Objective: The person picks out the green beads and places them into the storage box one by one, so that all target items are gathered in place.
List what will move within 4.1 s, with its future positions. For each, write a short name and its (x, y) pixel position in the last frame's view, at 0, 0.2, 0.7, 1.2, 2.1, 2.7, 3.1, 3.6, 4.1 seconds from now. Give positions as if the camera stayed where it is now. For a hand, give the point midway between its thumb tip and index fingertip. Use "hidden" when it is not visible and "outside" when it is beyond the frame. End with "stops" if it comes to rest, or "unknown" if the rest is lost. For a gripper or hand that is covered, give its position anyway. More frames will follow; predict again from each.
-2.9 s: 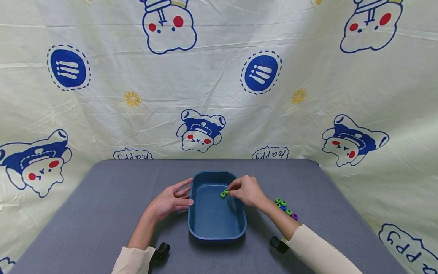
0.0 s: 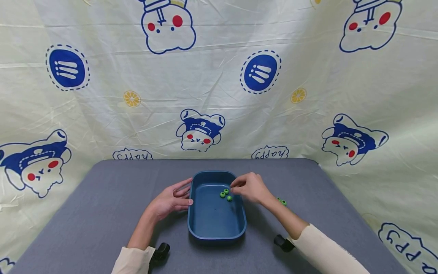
right hand: (239, 188) (245, 187) (264, 188) (283, 193) (296, 198) (297, 200) (298, 201) (297, 203) (295, 208)

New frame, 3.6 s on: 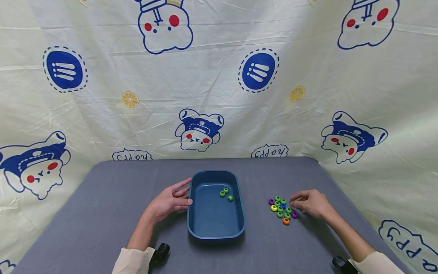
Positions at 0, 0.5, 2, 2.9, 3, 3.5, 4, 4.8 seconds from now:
green bead: (289, 209) (288, 210) (288, 209) (283, 200) (279, 197) (261, 187) (245, 183) (232, 186)
right hand: (297, 201) (294, 206) (295, 208) (289, 199) (286, 197) (268, 188) (252, 184) (239, 187)

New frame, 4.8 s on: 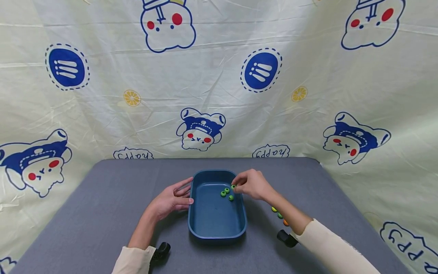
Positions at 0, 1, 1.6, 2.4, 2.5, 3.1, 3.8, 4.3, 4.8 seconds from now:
green bead: (233, 186) (232, 189) (232, 189) (199, 224) stops
right hand: (241, 187) (240, 188) (240, 188) (241, 188) (242, 188) (258, 187) (278, 195) (287, 202) (293, 212)

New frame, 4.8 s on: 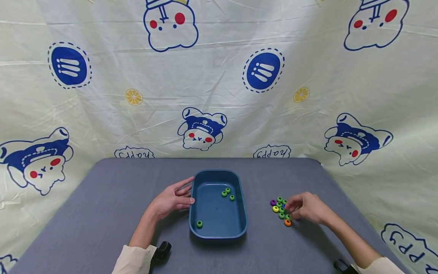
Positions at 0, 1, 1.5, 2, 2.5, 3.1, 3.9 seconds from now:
green bead: (288, 216) (288, 217) (288, 216) (288, 216) (288, 217) (287, 211) (260, 195)
right hand: (294, 213) (295, 217) (295, 217) (295, 217) (295, 217) (293, 211) (266, 195)

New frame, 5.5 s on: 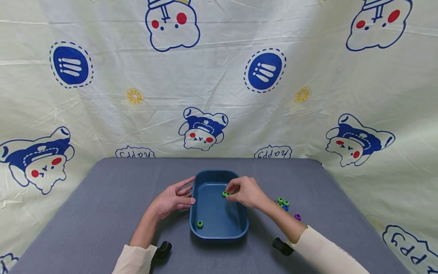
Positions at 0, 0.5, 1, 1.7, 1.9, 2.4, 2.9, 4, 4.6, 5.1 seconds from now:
right hand: (235, 194) (234, 193) (234, 194) (235, 195) (235, 196) (235, 195) (235, 195) (235, 195) (242, 189) (260, 186)

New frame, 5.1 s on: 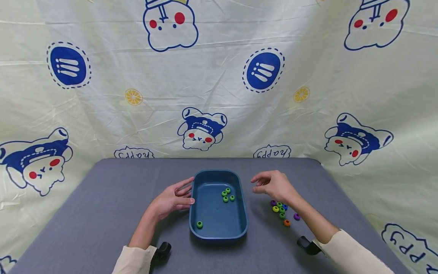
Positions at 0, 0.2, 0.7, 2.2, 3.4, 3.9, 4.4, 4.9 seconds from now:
green bead: hidden hidden hidden (285, 202) (284, 198) (272, 191) (257, 187) (244, 185)
right hand: (259, 186) (268, 186) (286, 195) (292, 203) (292, 199) (278, 192) (264, 188) (250, 185)

